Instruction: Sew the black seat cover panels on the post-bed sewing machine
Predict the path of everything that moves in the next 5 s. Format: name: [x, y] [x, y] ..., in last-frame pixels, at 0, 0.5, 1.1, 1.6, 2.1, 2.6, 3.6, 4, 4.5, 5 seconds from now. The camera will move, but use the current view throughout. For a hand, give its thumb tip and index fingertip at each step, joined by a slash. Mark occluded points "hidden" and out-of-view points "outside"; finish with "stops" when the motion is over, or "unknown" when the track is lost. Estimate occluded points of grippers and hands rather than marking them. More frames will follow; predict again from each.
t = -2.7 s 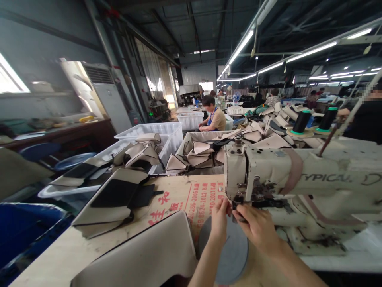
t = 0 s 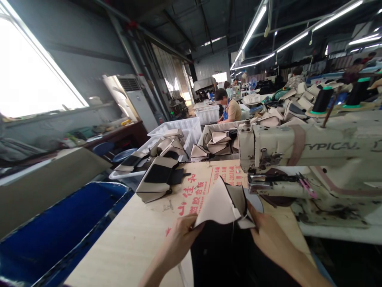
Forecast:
black and beige panel assembly with strap flap: [227, 238] [248, 262] [259, 263] [249, 227] [249, 218] [253, 217] [250, 215] [253, 222] [239, 202] [231, 204]
left hand: [201, 222]/[195, 235] [227, 217]/[226, 212] [244, 208]/[245, 207] [226, 192]/[224, 185] [240, 202]/[247, 199] [244, 204]/[247, 201] [243, 191]/[246, 193] [237, 183]/[239, 192] [241, 173]/[244, 175] [246, 186]/[241, 190]
right hand: [251, 228]/[243, 201] [263, 212]/[258, 217] [262, 207]/[253, 198] [253, 202]/[247, 199] [255, 203]/[248, 200] [256, 203]/[254, 207] [254, 195]/[249, 196] [253, 193]/[250, 196] [251, 182]/[245, 184] [249, 181]/[246, 183]

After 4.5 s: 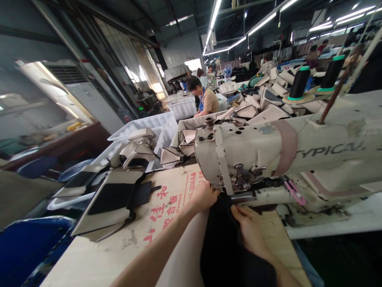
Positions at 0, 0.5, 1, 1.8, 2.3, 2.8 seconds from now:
black and beige panel assembly with strap flap: [218, 247] [205, 257] [208, 257] [204, 254] stops
left hand: [219, 190]/[223, 192] [226, 215]/[220, 218] [224, 201]/[219, 213] stops
right hand: [231, 207]/[225, 207] [229, 207]/[226, 208] [229, 207]/[224, 206] [229, 204]/[227, 202] [282, 209]/[281, 201] [368, 222]/[372, 199]

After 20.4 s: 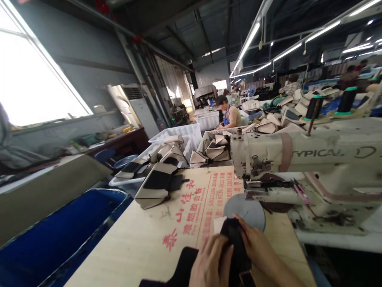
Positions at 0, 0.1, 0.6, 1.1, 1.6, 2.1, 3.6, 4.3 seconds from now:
black and beige panel assembly with strap flap: [218, 259] [217, 265] [237, 245] [243, 224] [245, 225] [244, 230] [233, 228] [230, 234]
right hand: [240, 229]/[232, 215] [240, 230]/[233, 216] [257, 214]/[244, 203] [258, 215]/[249, 202] [259, 214]/[251, 202] [260, 212]/[252, 202] [255, 214]/[255, 219] [254, 203]/[250, 203]

